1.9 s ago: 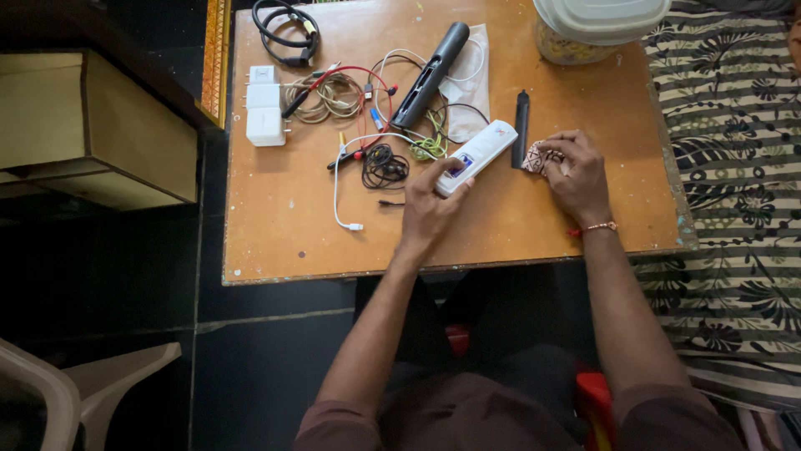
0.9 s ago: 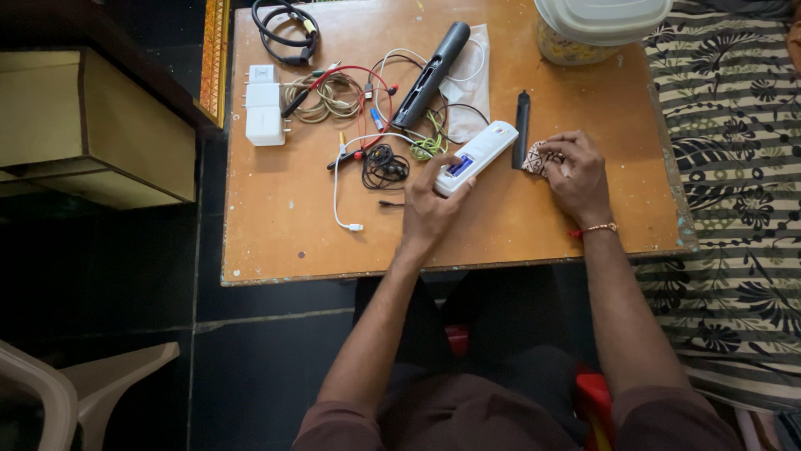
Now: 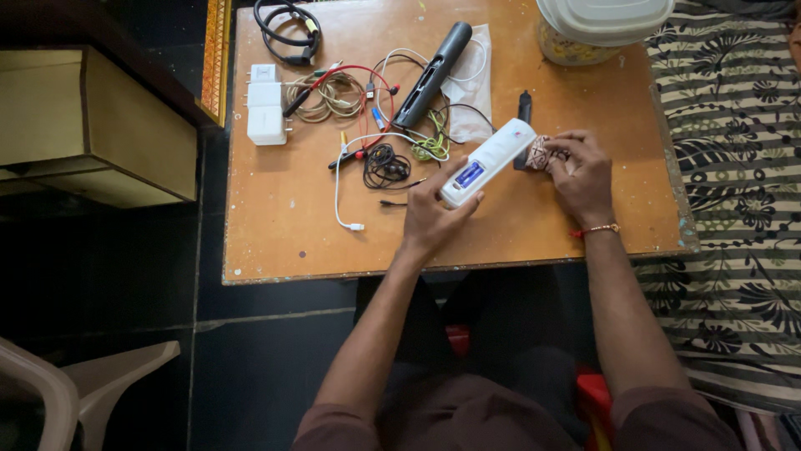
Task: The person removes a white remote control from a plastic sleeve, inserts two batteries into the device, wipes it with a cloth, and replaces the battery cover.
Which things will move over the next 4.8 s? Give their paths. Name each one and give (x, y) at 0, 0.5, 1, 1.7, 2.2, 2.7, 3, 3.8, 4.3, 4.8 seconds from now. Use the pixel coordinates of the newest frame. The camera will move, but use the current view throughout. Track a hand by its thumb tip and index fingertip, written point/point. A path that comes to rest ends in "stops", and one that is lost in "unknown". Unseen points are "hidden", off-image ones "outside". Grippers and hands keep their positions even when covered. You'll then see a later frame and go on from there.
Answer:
white remote control: (488, 163) (479, 162) (481, 164) (491, 159) (407, 119) (391, 133) (394, 136) stops
pink patterned cloth: (543, 153) (541, 155) (533, 158) (542, 154) (546, 159) (571, 167) stops
white battery cover: hidden hidden hidden hidden hidden hidden hidden hidden (449, 96) (464, 85)
translucent plastic sleeve: (471, 84) (471, 84) (471, 84) (471, 84) (471, 84) (471, 84) (472, 78) (480, 98) (481, 93) (492, 101)
left hand: (478, 195)/(463, 157) (475, 191)/(455, 155) (475, 194)/(456, 156) (480, 199)/(464, 153) (412, 161)/(377, 124) (399, 174)/(364, 141) stops
right hand: (556, 158)/(549, 145) (553, 154)/(551, 143) (538, 168)/(539, 149) (551, 159)/(550, 145) (564, 150)/(563, 134) (462, 116)/(456, 104) (448, 102)/(456, 101) (451, 105)/(453, 96) (459, 89)/(459, 88) (474, 91)/(468, 71)

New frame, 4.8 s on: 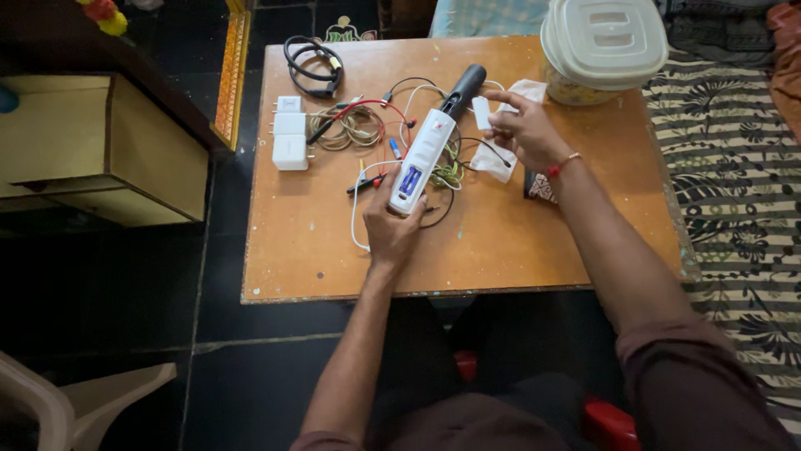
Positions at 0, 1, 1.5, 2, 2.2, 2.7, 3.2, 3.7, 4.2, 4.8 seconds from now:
white remote control: (422, 162) (492, 170) (489, 169) (489, 171) stops
white battery cover: (482, 113) (527, 164) (512, 170) (518, 165) (512, 163) (505, 165) (501, 170) (497, 175) (493, 180) (490, 184)
translucent plastic sleeve: (508, 129) (520, 117) stops
left hand: (424, 198)/(396, 163) (488, 206)/(469, 162) (486, 208)/(467, 162) (487, 209)/(467, 165) (487, 210)/(471, 164) (490, 210)/(483, 175) (488, 211)/(474, 166) (487, 204)/(463, 158) stops
right hand: (491, 119)/(486, 101) (533, 170)/(530, 144) (525, 169)/(528, 158) (526, 169)/(523, 151) (523, 163)/(520, 163) (511, 159)/(520, 153) (491, 170)/(494, 168) (472, 191)/(473, 178) (483, 199)/(494, 180) (487, 200)/(494, 189)

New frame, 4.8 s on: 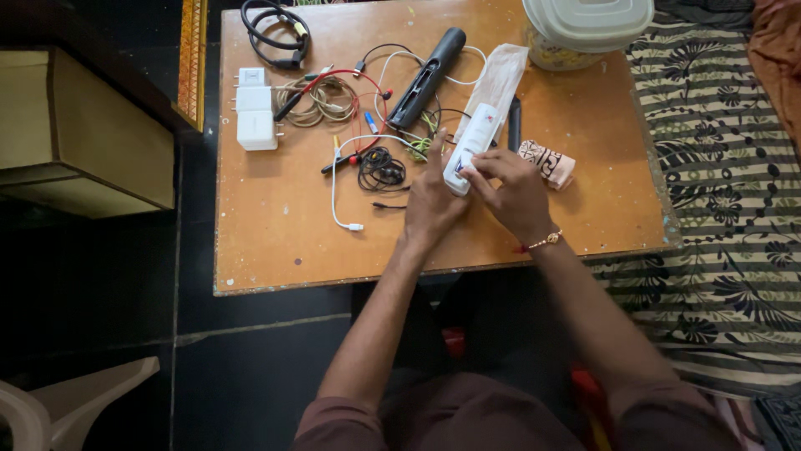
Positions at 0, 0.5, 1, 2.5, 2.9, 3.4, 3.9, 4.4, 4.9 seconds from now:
white remote control: (471, 149) (472, 147) (472, 146) (474, 146) (471, 144) (467, 145) (469, 145) (476, 165) (480, 151)
white battery cover: (468, 159) (478, 145) (474, 149) (466, 167) (462, 165) (457, 165) (457, 165) hidden hidden
left hand: (471, 182)/(441, 126) (469, 182)/(439, 123) (468, 182)/(439, 122) (468, 184)/(460, 146) (474, 184)/(454, 147) (468, 184)/(439, 133) (472, 173)/(446, 152) (452, 158)/(448, 158) (463, 178)/(450, 145)
right hand: (465, 176)/(472, 165) (488, 143)/(492, 140) (471, 145)/(480, 142) (463, 182)/(495, 114) (464, 201)/(473, 149) (466, 203)/(464, 161) (478, 184)/(476, 149) (503, 176)/(493, 147) (529, 171)/(523, 158)

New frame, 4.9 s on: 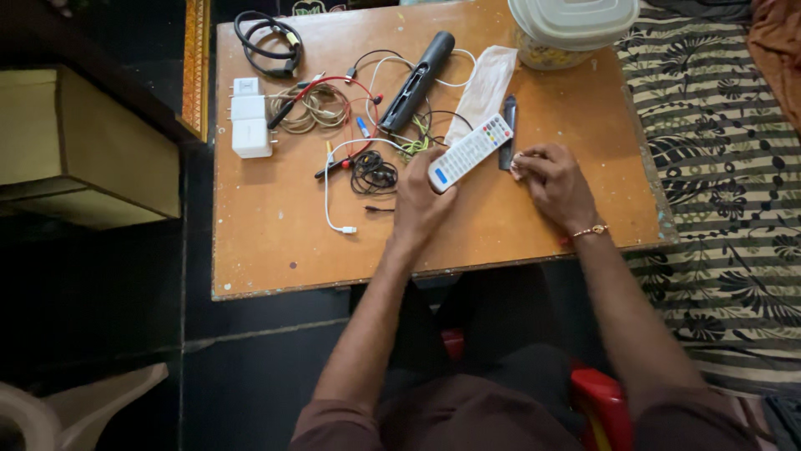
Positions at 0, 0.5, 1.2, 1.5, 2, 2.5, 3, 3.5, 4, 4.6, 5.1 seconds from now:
pink patterned cloth: (519, 165) (458, 161) (453, 185) (435, 168) (497, 136) (518, 130) (447, 147) (512, 121) (489, 137) (460, 143) (474, 148)
left hand: (455, 180)/(441, 148) (449, 196)/(435, 162) (448, 194)/(424, 151) (445, 194)/(425, 152) (451, 197)/(428, 163) (449, 178)/(432, 162) (444, 177)/(433, 160) (437, 169)/(422, 154) (446, 185)/(425, 154) (441, 190)/(423, 156) (440, 188)/(422, 156)
right hand: (522, 170)/(516, 158) (461, 170)/(456, 157) (457, 189)/(449, 184) (442, 186)/(432, 178) (500, 138)/(495, 130) (520, 138)/(525, 119) (452, 164)/(448, 150) (518, 131)/(514, 121) (491, 145)/(489, 133) (461, 165)/(457, 151) (466, 165)/(464, 151)

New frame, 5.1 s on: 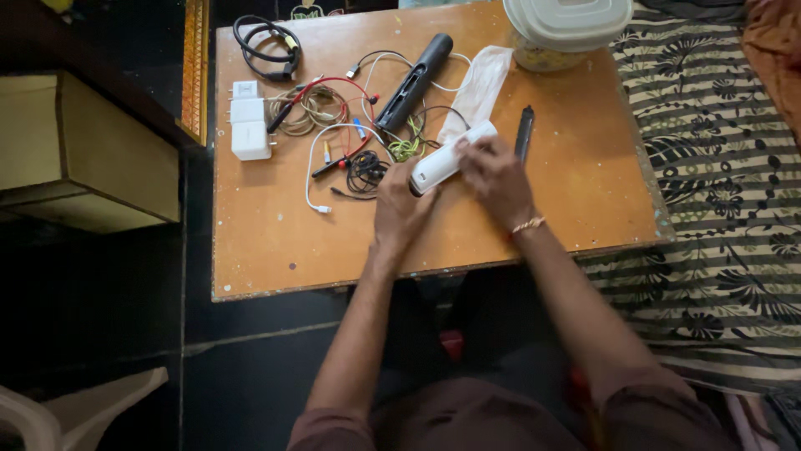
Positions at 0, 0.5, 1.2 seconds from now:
pink patterned cloth: (464, 149) (459, 190) (546, 153)
left hand: (436, 189)/(418, 157) (442, 185)/(421, 159) (436, 168)/(420, 155)
right hand: (461, 166)/(459, 152) (453, 176)/(450, 166) (546, 145)/(547, 135)

